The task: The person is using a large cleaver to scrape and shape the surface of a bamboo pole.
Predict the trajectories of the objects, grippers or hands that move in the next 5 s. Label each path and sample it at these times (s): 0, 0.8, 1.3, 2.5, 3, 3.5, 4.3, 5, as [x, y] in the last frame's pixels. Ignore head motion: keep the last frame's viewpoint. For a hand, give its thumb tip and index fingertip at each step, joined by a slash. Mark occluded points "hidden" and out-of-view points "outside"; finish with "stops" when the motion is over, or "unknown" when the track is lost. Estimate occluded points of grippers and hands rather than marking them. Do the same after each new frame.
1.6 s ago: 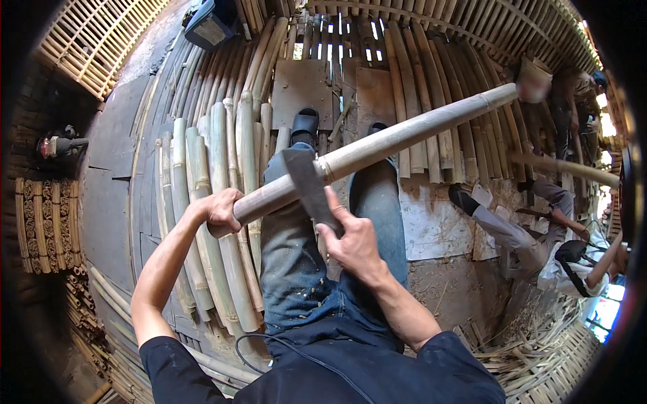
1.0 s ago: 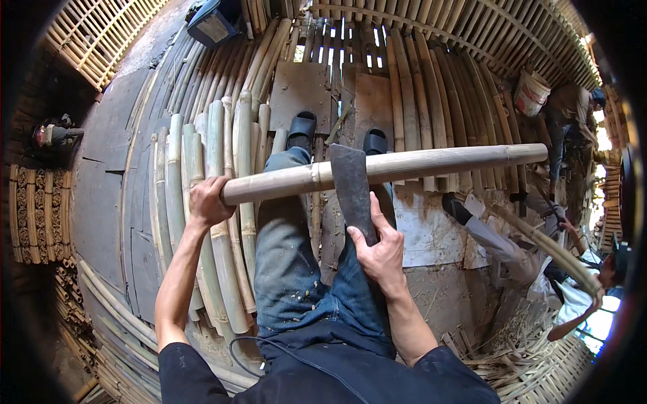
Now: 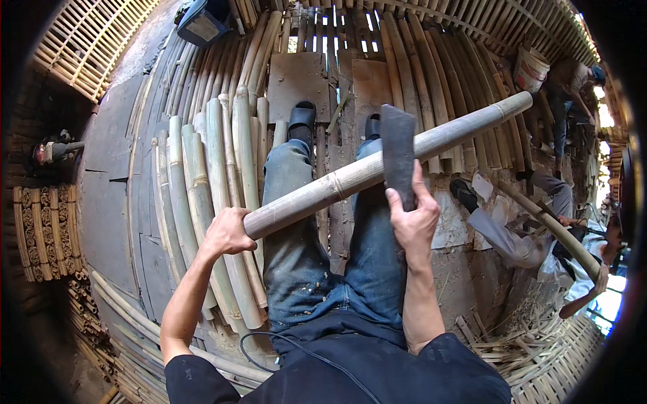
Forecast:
large dark cleaver: [398, 162] [338, 184] [398, 166] [369, 169] [385, 157] [418, 156] [294, 202] [347, 173]
grey-green bamboo pole: [379, 169] [387, 173] [382, 179] [381, 161] [371, 163] [366, 160] [363, 158] [343, 146]
left hand: [251, 243]/[250, 225] [257, 243]/[249, 226] [259, 247]/[252, 227] [253, 241]/[253, 224] [249, 240]/[250, 227] [247, 242]/[247, 229] [245, 240]/[253, 228] [233, 242]/[258, 232]
right hand: [387, 194]/[409, 158] [342, 219]/[358, 178] [383, 199]/[406, 163] [365, 205]/[386, 168] [373, 194]/[396, 159] [403, 181]/[428, 153] [318, 226]/[319, 190] [348, 201]/[362, 165]

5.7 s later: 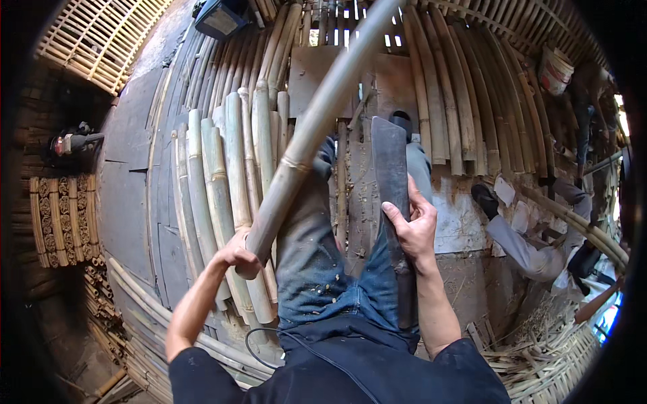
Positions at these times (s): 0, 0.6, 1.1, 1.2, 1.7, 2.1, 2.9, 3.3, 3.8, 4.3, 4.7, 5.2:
large dark cleaver: [391, 174] [362, 184] [363, 184] [357, 183] [397, 177] [415, 179] [418, 176] [424, 176] [424, 172] [503, 196] [452, 198] [456, 183]
grey-green bamboo pole: [311, 131] [251, 175] [257, 173] [259, 153] stops
pale tan bamboo pole: [431, 79] [431, 79] [431, 79] [431, 79] [431, 79] [431, 79] [437, 76] [442, 74] [378, 41] [401, 158] [380, 219] [370, 198]
left hand: [258, 261]/[266, 243] [280, 274]/[259, 270] [276, 270]/[259, 263] [265, 261]/[248, 256] [322, 108]/[316, 98] [432, 145]/[417, 138] [438, 147]/[418, 132] [416, 126]/[415, 124] [322, 107]/[325, 92] [231, 326]/[236, 282] [232, 294]/[227, 264] [226, 266]/[222, 239]
right hand: [385, 203]/[400, 172] [361, 211]/[377, 178] [361, 211]/[378, 176] [359, 211]/[376, 176] [394, 209]/[415, 180] [409, 203]/[432, 182] [419, 194]/[437, 176] [418, 198]/[441, 181] [417, 201]/[432, 181] [482, 228]/[502, 193] [436, 227]/[462, 191] [439, 206]/[468, 174]

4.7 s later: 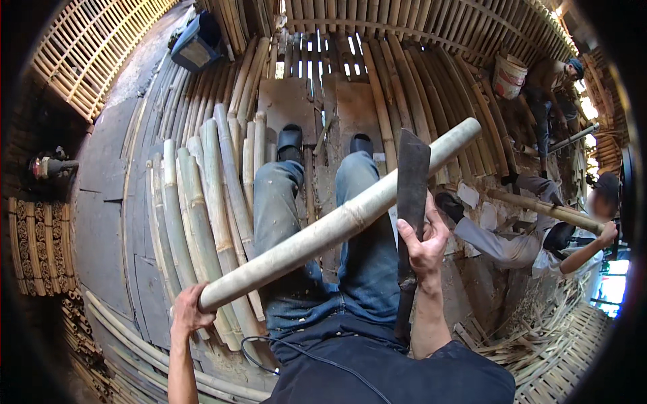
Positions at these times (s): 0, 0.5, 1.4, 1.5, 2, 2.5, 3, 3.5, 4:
large dark cleaver: [411, 192] [414, 181] [319, 201] [336, 191] [284, 223] [387, 183] [370, 183] [392, 176] [413, 174]
pale tan bamboo pole: [349, 218] [337, 203] [332, 201] [331, 201] [339, 197] [334, 184] [331, 185] [340, 196] [344, 194]
left hand: [215, 312]/[208, 282] [207, 284]/[202, 256] [225, 278]/[218, 258] [225, 278]/[218, 258] [228, 277]/[221, 255] [228, 280]/[222, 259] [224, 279]/[220, 257] [222, 275]/[219, 253] [225, 273]/[222, 250]
right hand: [401, 219]/[419, 186] [401, 202]/[425, 173] [328, 230]/[339, 187] [340, 221]/[355, 179] [305, 251]/[306, 211] [380, 197]/[388, 191] [363, 190]/[381, 169] [383, 180]/[401, 150] [398, 176]/[426, 147]

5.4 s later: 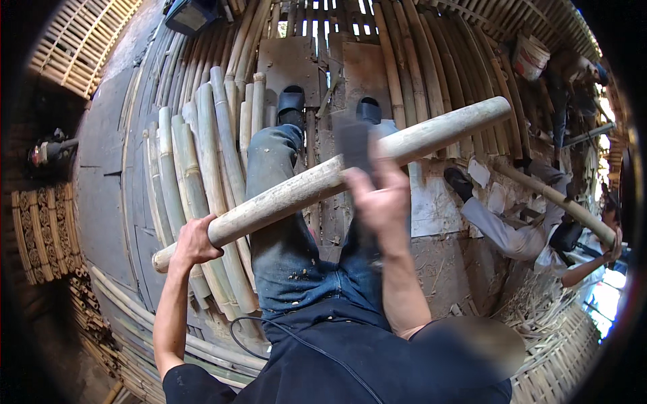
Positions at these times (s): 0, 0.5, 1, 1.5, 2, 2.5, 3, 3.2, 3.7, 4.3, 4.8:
large dark cleaver: [359, 162] [411, 155] [392, 155] [359, 161] [357, 165] [343, 164] [337, 164] [386, 153] [303, 184] [290, 192] [405, 164]
pale tan bamboo pole: [342, 172] [347, 170] [342, 168] [344, 174] [337, 175] [324, 171] [321, 169] [334, 161] [348, 170] [355, 180] [346, 180]
left hand: [219, 249]/[217, 224] [220, 249]/[218, 226] [220, 253]/[217, 227] [214, 249]/[218, 221] [207, 245]/[213, 219] [208, 249]/[213, 224] [209, 250]/[212, 225] [212, 249]/[214, 224] [219, 244]/[220, 219] [222, 233]/[223, 206] [226, 231]/[220, 206]
right hand: [350, 174]/[367, 133] [395, 154]/[419, 123] [376, 161]/[403, 126] [351, 174]/[371, 135] [354, 175]/[377, 136] [343, 176]/[365, 136] [335, 180]/[357, 139] [377, 164]/[403, 132] [305, 201]/[315, 161] [293, 212]/[299, 170] [394, 170]/[420, 141]

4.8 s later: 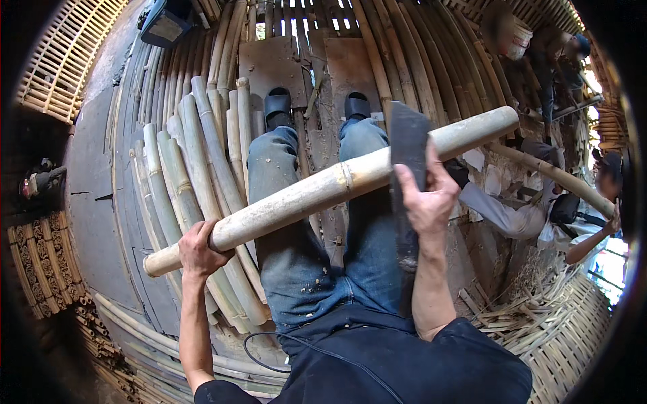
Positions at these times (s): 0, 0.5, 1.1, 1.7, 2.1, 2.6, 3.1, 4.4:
large dark cleaver: [407, 162] [424, 155] [423, 154] [398, 156] [337, 181] [359, 177] [366, 170] [424, 156]
pale tan bamboo pole: [345, 181] [347, 175] [338, 172] [345, 167] [342, 169] [346, 175] [339, 155] [341, 166]
left hand: [226, 246]/[216, 221] [235, 247]/[222, 225] [232, 246]/[218, 222] [236, 246]/[221, 221] [231, 250]/[224, 223] [229, 238]/[222, 212] [241, 245]/[227, 222] [235, 236]/[225, 217]
right hand: [397, 169]/[421, 135] [410, 159]/[433, 129] [411, 163]/[433, 135] [385, 166]/[401, 136] [339, 199]/[352, 155] [358, 200]/[377, 171] [361, 191]/[376, 171] [409, 170]/[440, 133]

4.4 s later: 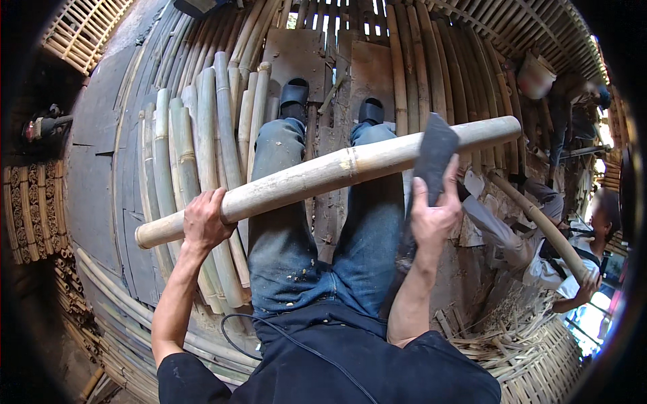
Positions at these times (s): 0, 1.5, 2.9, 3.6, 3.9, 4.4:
large dark cleaver: [432, 170] [374, 164] [282, 198] [426, 165] [295, 189] [319, 182]
right hand: [415, 181]/[451, 151] [362, 186]/[388, 146] [294, 219]/[298, 174] [409, 181]/[444, 149] [309, 211]/[320, 168] [328, 204]/[344, 161]

